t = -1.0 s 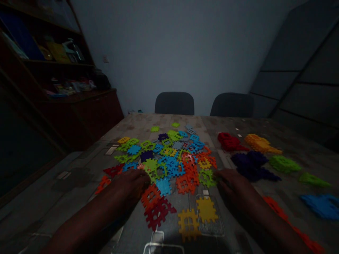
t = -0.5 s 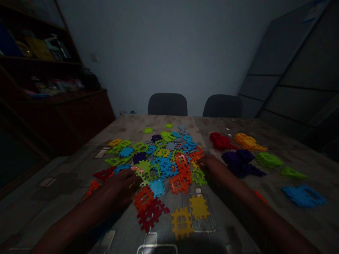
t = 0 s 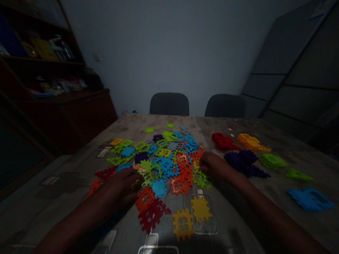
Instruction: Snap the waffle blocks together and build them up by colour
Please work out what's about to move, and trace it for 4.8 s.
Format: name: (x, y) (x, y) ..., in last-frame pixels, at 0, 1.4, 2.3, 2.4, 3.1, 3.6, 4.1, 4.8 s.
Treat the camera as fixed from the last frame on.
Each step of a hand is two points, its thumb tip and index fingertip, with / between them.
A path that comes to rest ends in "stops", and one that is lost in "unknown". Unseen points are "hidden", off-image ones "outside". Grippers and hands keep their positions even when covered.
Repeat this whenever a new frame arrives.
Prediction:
yellow window waffle block: (197, 166) (192, 196) (188, 217) (186, 221) (180, 224) stops
solid yellow waffle block: hidden (125, 194) (125, 194) (125, 194) (125, 194) (131, 193) (174, 202) (203, 206)
right hand: (199, 167)/(202, 166) (202, 199)/(206, 202) (211, 192)/(209, 198) (210, 194)/(207, 199) (207, 195)/(206, 203) (204, 196)/(201, 204) (198, 213)/(191, 191) (212, 216)/(203, 199)

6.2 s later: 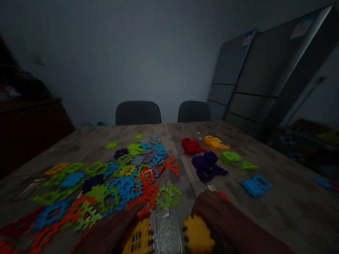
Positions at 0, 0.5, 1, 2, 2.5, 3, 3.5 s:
yellow window waffle block: hidden hidden (179, 168) (193, 146) (215, 137) (219, 133) (218, 136)
yellow window waffle block: hidden hidden (179, 170) (193, 147) (214, 138) (219, 135) (218, 137)
solid yellow waffle block: (199, 236) (233, 164) (221, 144) (216, 144) (221, 142) stops
solid yellow waffle block: (198, 234) (234, 162) (222, 142) (217, 143) (221, 141) stops
right hand: (198, 241)/(191, 223) (234, 168)/(233, 162) (223, 149)/(223, 144) (218, 142)/(218, 140) (214, 133)/(215, 138) (214, 131)/(213, 132) (217, 135)/(217, 135)

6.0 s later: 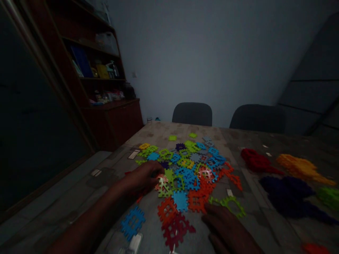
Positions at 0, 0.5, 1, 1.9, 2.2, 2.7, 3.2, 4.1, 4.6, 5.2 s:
orange square waffle block: (159, 181) (170, 189) (169, 215) (172, 220) (172, 221) (169, 207) (169, 212) (167, 209) (167, 212) (173, 212)
orange square waffle block: (197, 202) (197, 206) (197, 209) (205, 217) (208, 233) (211, 238) (216, 239) (219, 251) (219, 245) (216, 242)
left hand: (155, 182)/(163, 176) (171, 193)/(174, 191) (160, 229)/(177, 205) (166, 232)/(184, 210) (166, 223)/(181, 215) (162, 218)/(174, 190) (165, 223)/(179, 196) (159, 215)/(171, 194) (158, 223)/(177, 197) (167, 222)/(184, 194)
right hand: (218, 232)/(202, 217) (217, 229)/(204, 212) (217, 223)/(204, 212) (214, 223)/(203, 206) (219, 233)/(208, 208) outside/(206, 228) outside/(211, 222) outside/(212, 239) outside/(210, 225) outside/(218, 238)

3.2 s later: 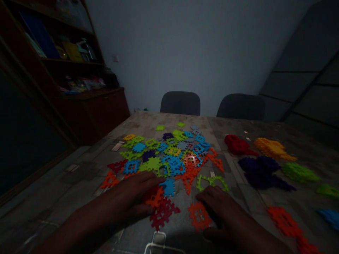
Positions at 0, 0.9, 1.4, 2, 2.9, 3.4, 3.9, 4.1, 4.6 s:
orange square waffle block: (154, 198) (152, 196) (153, 198) (157, 197) (202, 219) (203, 223) stops
orange square waffle block: (199, 215) (201, 224) (201, 219) (199, 218) (208, 229) (204, 226) stops
orange square waffle block: (153, 200) (153, 200) (153, 200) (153, 200) (153, 200) (153, 200) (158, 201) (163, 197) (199, 219)
left hand: (150, 208)/(164, 182) (144, 202)/(157, 181) (144, 209)/(162, 183) (152, 206)/(168, 180) (199, 219)/(200, 185) (145, 192)/(157, 176) (150, 209)/(167, 191) (159, 206)/(175, 180) (204, 241)/(207, 207)
right hand: (213, 236)/(195, 202) (208, 236)/(195, 216) (212, 241)/(194, 204) (205, 239)/(201, 214) (221, 211)/(215, 204) (216, 244)/(193, 211) (210, 243)/(192, 206) (210, 246)/(193, 202) (215, 210)/(203, 197)

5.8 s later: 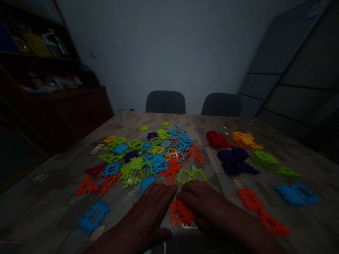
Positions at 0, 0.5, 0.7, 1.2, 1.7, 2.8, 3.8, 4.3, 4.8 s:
orange square waffle block: (182, 213) (179, 212) (180, 210) (181, 208) (180, 213) (180, 211) (254, 198) (251, 197) (251, 197)
orange square waffle block: (182, 215) (179, 214) (180, 212) (181, 210) (181, 215) (181, 213) (254, 201) (251, 199) (251, 199)
orange square waffle block: (181, 211) (178, 209) (180, 208) (181, 206) (180, 212) (180, 208) (255, 196) (252, 195) (252, 195)
left hand: (163, 231)/(177, 189) (161, 227)/(172, 189) (168, 236)/(175, 192) (167, 221)/(178, 188) (178, 238)/(182, 188) (178, 222)/(182, 184) (254, 205)/(253, 176) (233, 211)/(240, 199) (238, 215)/(246, 205)
right hand: (197, 214)/(178, 205) (185, 237)/(179, 199) (183, 231)/(182, 196) (192, 220)/(183, 201) (201, 221)/(186, 195) (248, 173)/(236, 161) (279, 176)/(266, 169) (262, 187)/(258, 193) (256, 189)/(257, 199)

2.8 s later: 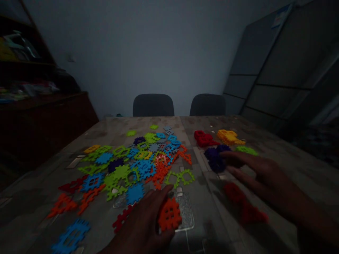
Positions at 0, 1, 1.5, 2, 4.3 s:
orange square waffle block: (169, 215) (239, 192) stops
orange square waffle block: (170, 217) (240, 194) (236, 193) stops
orange square waffle block: (169, 213) (240, 190) stops
left hand: (168, 228)/(171, 187) (239, 199)/(237, 171) (220, 207)/(226, 195) (225, 211)/(232, 199) (85, 195)/(86, 192)
right hand: (228, 169)/(218, 159) (256, 169)/(247, 163) (244, 181)/(242, 187) (240, 183)/(241, 192) (168, 183)/(160, 171)

